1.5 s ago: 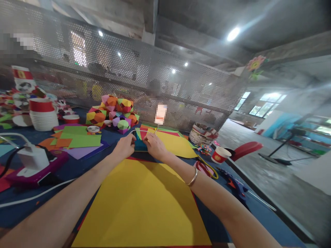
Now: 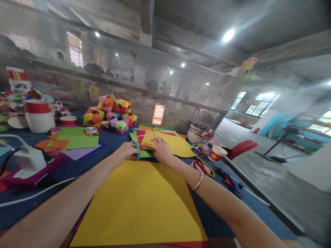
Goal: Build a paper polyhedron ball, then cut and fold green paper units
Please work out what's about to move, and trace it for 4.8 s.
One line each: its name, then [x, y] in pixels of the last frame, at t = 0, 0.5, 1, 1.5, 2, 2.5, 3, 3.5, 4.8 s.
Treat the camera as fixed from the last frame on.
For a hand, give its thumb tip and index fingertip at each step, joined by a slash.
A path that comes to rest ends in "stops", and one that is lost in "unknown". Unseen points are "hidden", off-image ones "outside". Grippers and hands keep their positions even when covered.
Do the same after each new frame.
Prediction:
light green paper sheet: [145, 152] [148, 152] [160, 193] [164, 194] [162, 194] [163, 185] [167, 192] [159, 205] [175, 198]
blue paper sheet: [139, 156] [142, 160] [154, 217] [141, 234] [144, 232] [148, 219] [142, 221] [218, 228] [148, 228]
left hand: [147, 153]/[140, 150] [152, 155]/[147, 151] [134, 217]/[132, 200] [140, 229]/[134, 216] [140, 234]/[136, 218] outside/[138, 239] [133, 220]/[135, 230] [135, 230]/[137, 205] [119, 219]/[105, 190]
right hand: [154, 149]/[150, 142] [149, 146]/[150, 142] [149, 146]/[149, 141] outside/[139, 220] unknown

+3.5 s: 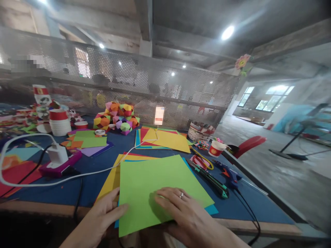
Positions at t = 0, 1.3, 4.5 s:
light green paper sheet: [158, 187] [171, 181] [155, 191]
blue paper sheet: [211, 209] [151, 211] [154, 167]
left hand: [137, 201]/[140, 189] [125, 195]/[114, 178] unknown
right hand: [165, 227]/[154, 201] [202, 204]/[200, 208] [194, 182]/[195, 190]

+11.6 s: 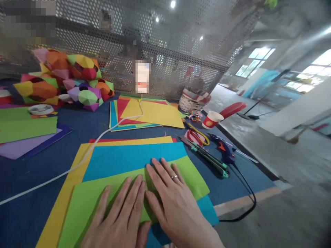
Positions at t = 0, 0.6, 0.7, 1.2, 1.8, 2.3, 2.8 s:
light green paper sheet: [140, 193] [142, 194] [139, 196] [135, 199] [146, 197] [134, 201] [133, 198]
left hand: [141, 216]/[146, 187] [139, 220]/[149, 187] [141, 223]/[149, 186] [203, 227]/[177, 184] outside/[135, 197] outside/[114, 208] outside/[110, 211]
right hand: [147, 192]/[145, 167] [167, 195]/[166, 164] [173, 193]/[171, 163] [180, 190]/[173, 166] [179, 195]/[174, 167] [169, 191]/[166, 166] [126, 233]/[128, 185]

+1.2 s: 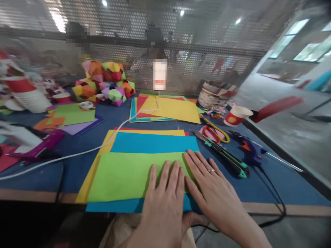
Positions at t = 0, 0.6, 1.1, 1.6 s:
light green paper sheet: [145, 176] [154, 175] [143, 176] [143, 173]
left hand: [204, 212]/[184, 171] [152, 215]/[144, 172] [133, 220]/[128, 174] [127, 221]/[125, 177]
right hand: [186, 177]/[182, 156] [184, 181]/[181, 155] [175, 175]/[175, 155] [134, 192]/[140, 162]

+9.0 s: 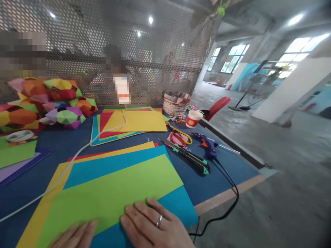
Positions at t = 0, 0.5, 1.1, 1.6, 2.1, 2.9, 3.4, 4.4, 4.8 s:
light green paper sheet: [114, 193] [110, 201] [122, 196] [124, 192] [127, 191] [128, 186] [128, 186] [131, 193] [127, 195]
black and green utility knife: [188, 158] [188, 158] [184, 153] [221, 178] [222, 182] [220, 182] [210, 179] [209, 187] [212, 192]
right hand: [129, 236]/[122, 218] [185, 207]/[178, 185] [188, 157]/[184, 146] [226, 186]/[217, 168] [227, 188]/[216, 171] [223, 187]/[214, 171] [218, 185]/[205, 171] [235, 202]/[204, 180] [240, 210]/[207, 186]

